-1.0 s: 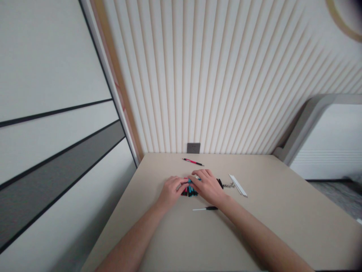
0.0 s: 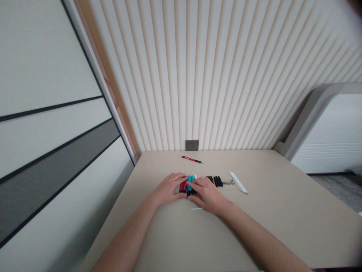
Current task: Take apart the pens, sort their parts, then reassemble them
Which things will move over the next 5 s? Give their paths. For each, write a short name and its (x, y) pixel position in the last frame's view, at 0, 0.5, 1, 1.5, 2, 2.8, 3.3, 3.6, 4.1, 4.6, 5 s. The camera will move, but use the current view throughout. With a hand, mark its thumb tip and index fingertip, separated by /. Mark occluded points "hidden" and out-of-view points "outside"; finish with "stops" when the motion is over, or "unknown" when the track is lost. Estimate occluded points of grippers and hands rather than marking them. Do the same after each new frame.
blue pen barrel: (188, 186) (184, 185) (184, 185) (187, 178) stops
white pen refill: (198, 209) (198, 209) (198, 209) (198, 209) (198, 209) (199, 192) (206, 186) (210, 185) (251, 173) (245, 184) (241, 182)
black pen grip section: hidden hidden hidden hidden (210, 207) (211, 194) (209, 195) (208, 196) (209, 194) (207, 191) (208, 194)
left hand: (187, 197)/(189, 178) (183, 196)/(185, 177) (183, 196)/(185, 177) (184, 195)/(187, 180) (185, 196)/(187, 179) (190, 190)/(191, 192) (195, 191)/(197, 191) (201, 195)/(203, 193) (203, 200)/(210, 197) (204, 199)/(206, 198) (203, 197)/(206, 197)
right hand: (190, 198)/(186, 185) (185, 197)/(182, 184) (187, 197)/(186, 190) (189, 195)/(186, 188) (208, 212)/(203, 203) (207, 195)/(207, 196) (205, 197)/(201, 192) (210, 187)/(205, 188) (248, 173)/(242, 171) (250, 184)/(241, 181) (246, 183)/(238, 181)

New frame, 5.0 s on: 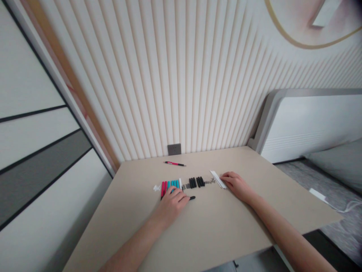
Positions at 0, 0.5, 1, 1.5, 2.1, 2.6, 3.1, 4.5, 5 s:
black pen grip section: (192, 198) (186, 189) (185, 189) (190, 184) (204, 178) (202, 180) (200, 183) hidden hidden
left hand: (187, 202)/(190, 201) (179, 195)/(184, 191) (179, 196)/(185, 190) (174, 193)/(175, 190) (174, 193)/(178, 190) (175, 194)/(180, 192) stops
right hand: (225, 181)/(219, 180) (190, 189)/(186, 194) (190, 187)/(185, 188) (195, 184)/(191, 183) (204, 172)/(202, 171) (197, 176)/(196, 176) (198, 187)/(197, 184) (200, 186)/(195, 173) (202, 186)/(196, 175)

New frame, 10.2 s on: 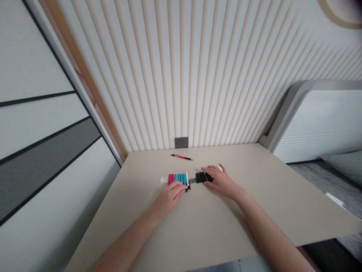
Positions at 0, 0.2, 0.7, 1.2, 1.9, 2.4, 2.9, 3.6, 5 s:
left hand: (184, 190)/(189, 189) (184, 190)/(189, 189) (184, 191)/(189, 189) (184, 191)/(189, 189) (184, 190)/(189, 189) (184, 191)/(189, 189) (185, 191)/(189, 186) (187, 191)/(192, 182) (177, 198)/(179, 176)
right hand: (207, 182)/(201, 169) (207, 183)/(201, 170) (207, 182)/(202, 170) (209, 181)/(203, 169) (209, 181)/(202, 170) (209, 181)/(203, 170) (196, 184)/(191, 181) (189, 190)/(189, 192) (191, 184)/(191, 184)

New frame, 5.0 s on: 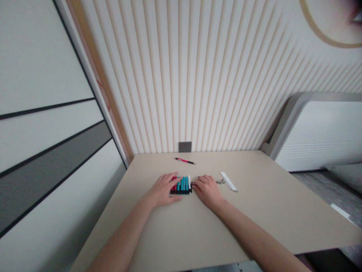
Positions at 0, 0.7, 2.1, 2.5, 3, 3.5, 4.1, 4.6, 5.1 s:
red and black pen: (185, 161) (185, 161) (185, 161) (185, 162) (185, 161) (194, 170) (188, 182) stops
left hand: (180, 199)/(182, 179) (180, 196)/(182, 179) (168, 186)/(172, 181) (167, 186)/(173, 181) (171, 188)/(175, 181) (189, 197)/(193, 192) (176, 186)/(179, 179) (177, 187)/(178, 184) (176, 187)/(177, 183)
right hand: (194, 186)/(194, 186) (194, 189)/(191, 187) (195, 186)/(193, 187) (197, 164)/(195, 164) (195, 163)/(194, 163) (205, 175)/(202, 175) (201, 181)/(196, 183) (202, 178)/(202, 189) (202, 180)/(198, 182)

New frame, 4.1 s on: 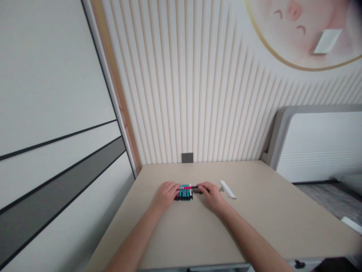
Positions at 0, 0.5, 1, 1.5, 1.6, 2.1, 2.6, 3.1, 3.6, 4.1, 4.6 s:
left hand: (179, 191)/(181, 185) (179, 192)/(180, 189) (178, 191)/(179, 189) (179, 192)/(179, 190) (176, 190)/(178, 188) (183, 194)/(187, 191) (183, 195)/(187, 191) (185, 197)/(187, 193) (185, 195)/(187, 192) (183, 194)/(183, 189) (178, 191)/(179, 189)
right hand: (200, 187)/(196, 189) (201, 184)/(201, 195) (201, 185)/(198, 188) (199, 187)/(201, 198) (198, 187)/(201, 199) (196, 186)/(197, 199) (194, 190)/(196, 200) (193, 190)/(198, 204) (193, 193)/(192, 194) (196, 189)/(198, 198) (198, 187)/(196, 191)

